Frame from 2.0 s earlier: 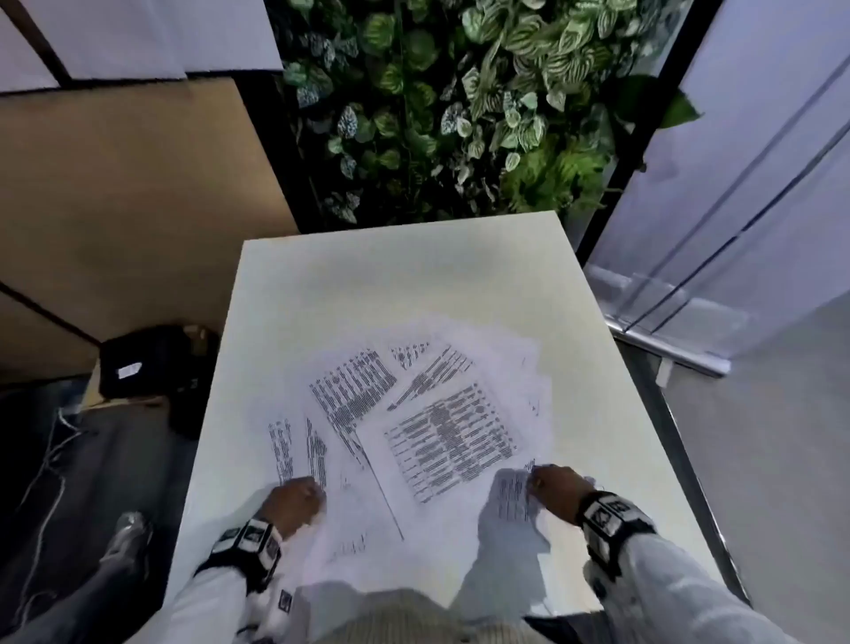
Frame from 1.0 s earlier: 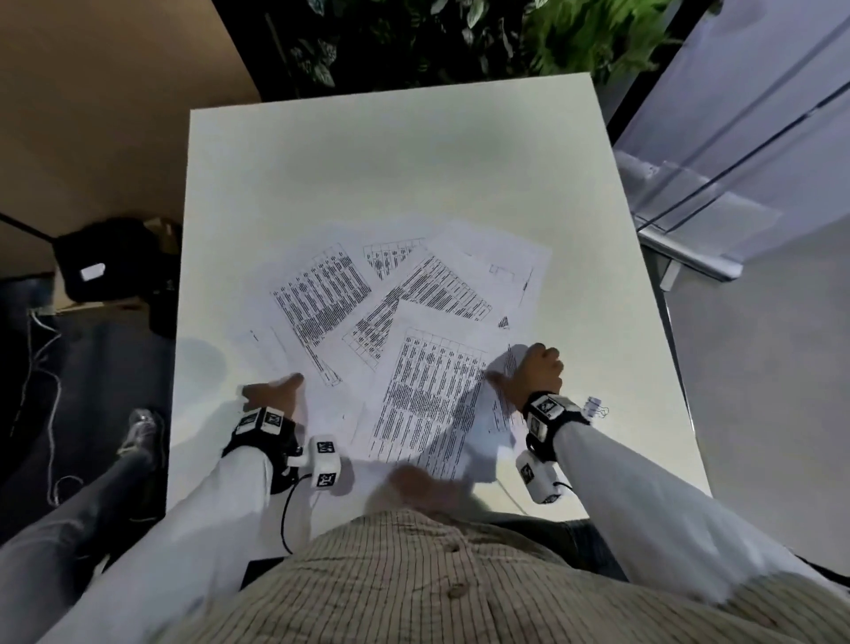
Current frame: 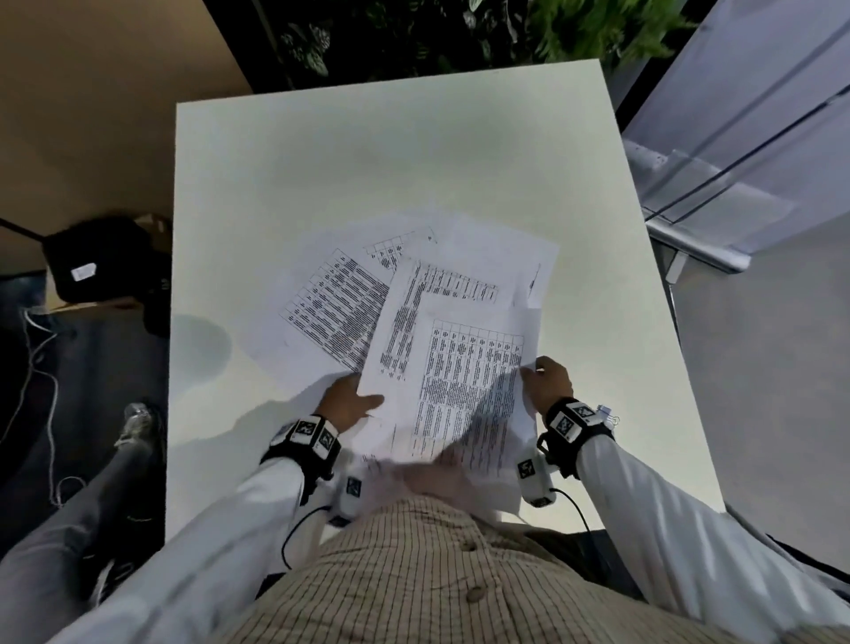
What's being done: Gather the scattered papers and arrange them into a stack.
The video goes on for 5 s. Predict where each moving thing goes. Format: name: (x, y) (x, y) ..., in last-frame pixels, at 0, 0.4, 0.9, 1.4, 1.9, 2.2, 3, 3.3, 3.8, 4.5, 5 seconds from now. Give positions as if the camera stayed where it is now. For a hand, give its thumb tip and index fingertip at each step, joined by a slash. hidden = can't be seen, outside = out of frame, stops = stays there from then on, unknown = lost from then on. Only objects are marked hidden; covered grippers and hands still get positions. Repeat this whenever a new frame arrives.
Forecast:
stack of printed white papers: (432, 352) (415, 357) (409, 353) (422, 363) (416, 361) (410, 315) (413, 273) (413, 320) (385, 351) (383, 357) (392, 352)
left hand: (381, 397)/(374, 387) (297, 385)/(284, 408) (350, 378)/(349, 383) (340, 371)/(332, 382) (346, 377)/(333, 393) (367, 334)/(358, 322) (374, 327)/(352, 330) (372, 309)/(367, 307) (336, 331)/(307, 331) (336, 361)/(322, 364) (344, 347)/(316, 353)
right hand: (523, 370)/(529, 378) (491, 360)/(513, 352) (459, 373)/(458, 357) (498, 389)/(496, 380) (475, 361)/(479, 360) (482, 319)/(495, 341) (491, 329)/(507, 292) (477, 301)/(472, 280) (478, 324)/(494, 305) (455, 356)/(482, 335) (456, 350)/(487, 334)

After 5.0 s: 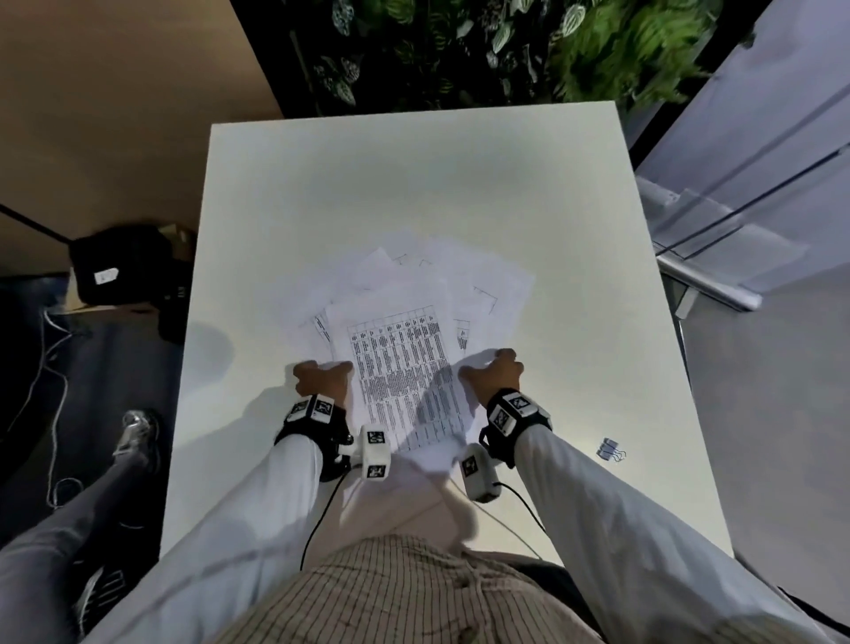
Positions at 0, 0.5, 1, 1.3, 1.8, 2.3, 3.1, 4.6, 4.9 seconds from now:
stack of printed white papers: (401, 372) (399, 363) (407, 358) (422, 361) (452, 286) (421, 247) (435, 403) (443, 315) (445, 301)
left hand: (353, 364)/(326, 368) (354, 364)/(326, 364) (374, 354)/(358, 374) (398, 361)/(383, 341) (406, 327)/(403, 298) (368, 336)/(353, 332) (382, 365)/(380, 372) (387, 332)/(373, 300) (387, 306)/(379, 288)
right hand: (464, 373)/(496, 359) (459, 366)/(480, 358) (449, 354)/(466, 355) (451, 374)/(466, 370) (486, 332)/(495, 332) (488, 320)/(497, 325) (482, 360)/(481, 355) (492, 340)/(504, 316) (500, 308)/(504, 297)

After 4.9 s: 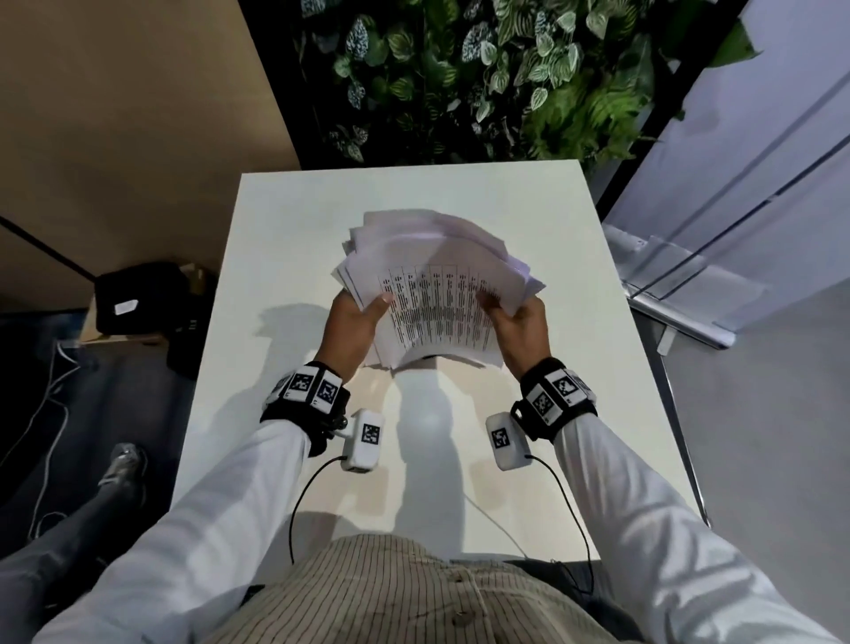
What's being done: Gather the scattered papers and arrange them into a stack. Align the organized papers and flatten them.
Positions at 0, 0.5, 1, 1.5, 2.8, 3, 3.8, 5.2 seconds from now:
stack of printed white papers: (436, 292) (435, 292) (434, 298) (429, 318) (432, 341) (435, 317) (438, 341) (439, 291)
left hand: (388, 295)/(382, 284) (382, 291)/(376, 271) (380, 290)/(363, 263) (376, 288)/(367, 243) (367, 347)/(363, 342) (365, 327)/(363, 317) (340, 340)/(366, 329) (387, 253)/(379, 231)
right hand: (480, 295)/(484, 289) (480, 298)/(485, 294) (481, 293)/(491, 272) (488, 302)/(477, 286) (498, 351)/(505, 333) (506, 331)/(511, 318) (515, 336)/(514, 320) (512, 276)/(508, 257)

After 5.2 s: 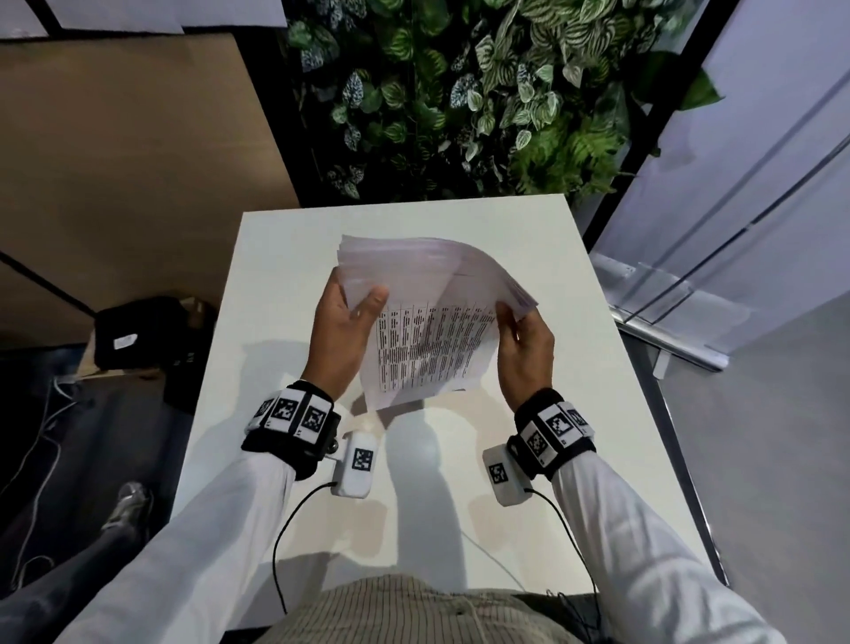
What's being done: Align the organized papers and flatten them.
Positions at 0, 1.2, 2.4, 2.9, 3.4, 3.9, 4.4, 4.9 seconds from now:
stack of printed white papers: (432, 323) (420, 342) (417, 369) (421, 374) (422, 373) (422, 391) (420, 357) (418, 359)
left hand: (381, 288)/(374, 268) (368, 328)/(367, 316) (353, 324)/(330, 297) (394, 347)/(393, 335) (337, 337)/(345, 323) (337, 354)/(339, 335) (334, 347)/(339, 325) (351, 373)/(349, 362)
right hand: (500, 307)/(496, 290) (462, 307)/(477, 288) (470, 332)/(459, 323) (445, 326)/(463, 336) (505, 351)/(497, 352) (495, 379)/(490, 359) (488, 351)/(489, 353) (475, 368)/(487, 373)

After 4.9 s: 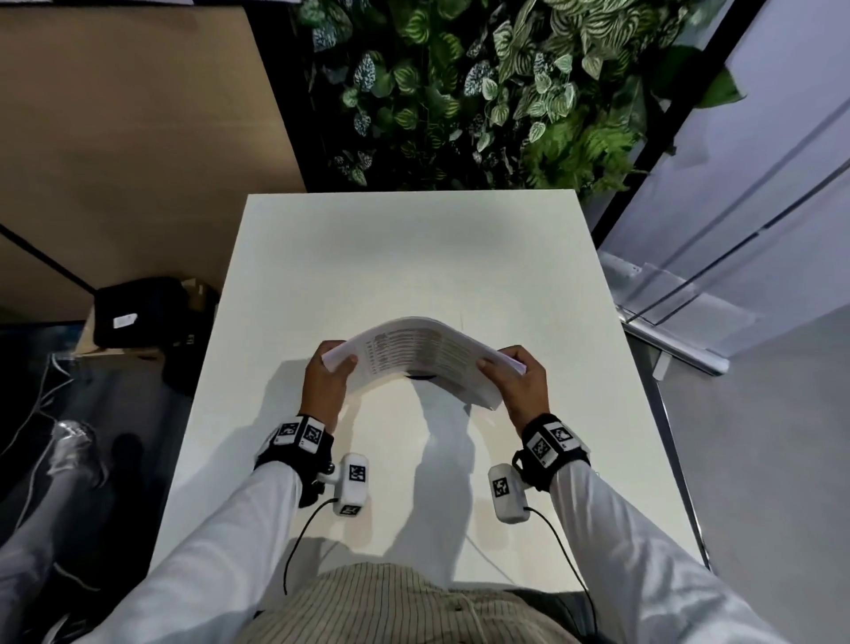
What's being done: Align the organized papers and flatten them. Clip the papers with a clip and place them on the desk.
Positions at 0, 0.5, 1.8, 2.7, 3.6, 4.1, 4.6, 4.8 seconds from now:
stack of printed white papers: (422, 352) (418, 354) (462, 344) (477, 357) (521, 386) (524, 397) (526, 409) (529, 393)
small binder clip: hidden hidden hidden (587, 473) (627, 321) (590, 348) (579, 383) (585, 372)
left hand: (354, 363)/(352, 351) (352, 354)/(347, 346) (403, 321)/(412, 311) (463, 315)/(461, 315) (517, 352)/(515, 350) (515, 360)/(526, 360) (525, 373)/(523, 370) (525, 364)/(531, 369)
right hand: (480, 363)/(492, 368) (507, 334)/(506, 361) (517, 321)/(507, 315) (591, 425)/(606, 430) (627, 322)/(630, 323) (589, 341)/(595, 346) (575, 378)/(590, 377) (581, 359)/(578, 362)

